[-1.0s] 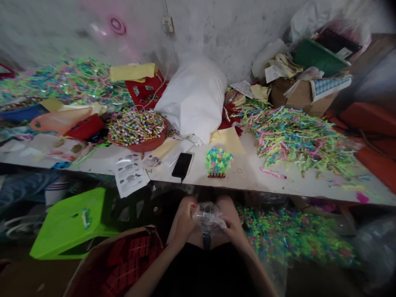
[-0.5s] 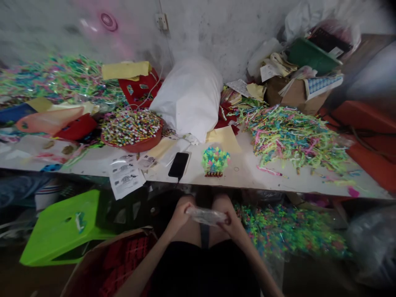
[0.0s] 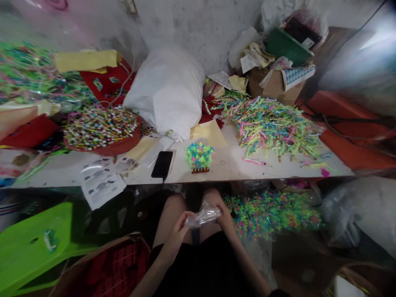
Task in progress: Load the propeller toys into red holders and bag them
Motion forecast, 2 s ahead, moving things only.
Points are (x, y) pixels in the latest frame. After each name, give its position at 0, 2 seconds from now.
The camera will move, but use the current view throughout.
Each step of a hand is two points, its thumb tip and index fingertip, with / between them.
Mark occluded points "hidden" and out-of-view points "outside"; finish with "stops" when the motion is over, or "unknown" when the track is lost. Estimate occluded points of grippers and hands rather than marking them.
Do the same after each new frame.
clear plastic bag: (203, 216) (184, 198)
left hand: (194, 220)/(195, 217) (167, 201)/(168, 196)
right hand: (215, 209)/(212, 209) (201, 181)/(198, 183)

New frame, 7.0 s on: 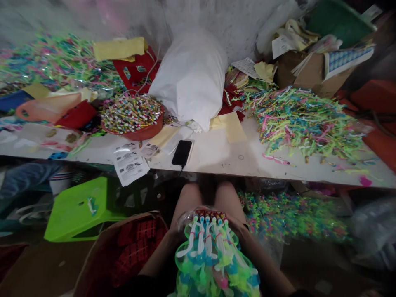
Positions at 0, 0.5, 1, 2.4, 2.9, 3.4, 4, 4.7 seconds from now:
clear plastic bag: hidden (205, 214) (203, 220) hidden (210, 179) (217, 186) (215, 209) (219, 219)
red holder loaded with colorful propeller toys: hidden (211, 257) (211, 261) (218, 216) (210, 195) (220, 212) (216, 220) (218, 221)

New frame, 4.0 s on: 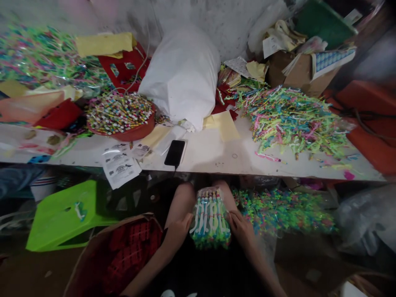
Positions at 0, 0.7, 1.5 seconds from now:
clear plastic bag: (210, 208) (213, 218) (237, 204)
red holder loaded with colorful propeller toys: (210, 219) (212, 220) (236, 204)
left hand: (189, 220)/(193, 218) (186, 244)/(188, 253) (202, 185)/(196, 191)
right hand: (231, 216)/(227, 216) (239, 243)/(239, 255) (272, 208)/(282, 225)

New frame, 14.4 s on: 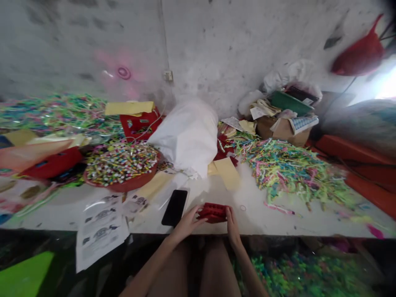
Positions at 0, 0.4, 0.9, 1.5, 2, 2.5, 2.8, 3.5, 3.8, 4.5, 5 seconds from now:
stack of empty red plastic holders: (213, 213) (214, 209) (214, 210) (213, 212) (220, 209) (219, 207) (214, 206) (209, 211) (210, 208) (208, 204) (209, 204)
left hand: (206, 217)/(207, 206) (213, 216)/(208, 197) (215, 218)/(205, 198) (219, 228)/(204, 203) (223, 222)/(205, 200) (220, 218)/(203, 201) (215, 213)/(201, 202) unknown
right hand: (227, 207)/(221, 207) (225, 205)/(220, 205) (228, 210)/(224, 206) (220, 208)/(217, 202) (233, 208)/(224, 203) (228, 208)/(225, 202) (222, 208)/(221, 202) (215, 211)/(213, 206) (211, 210)/(213, 201) (222, 204)/(219, 198) (222, 199)/(219, 193)

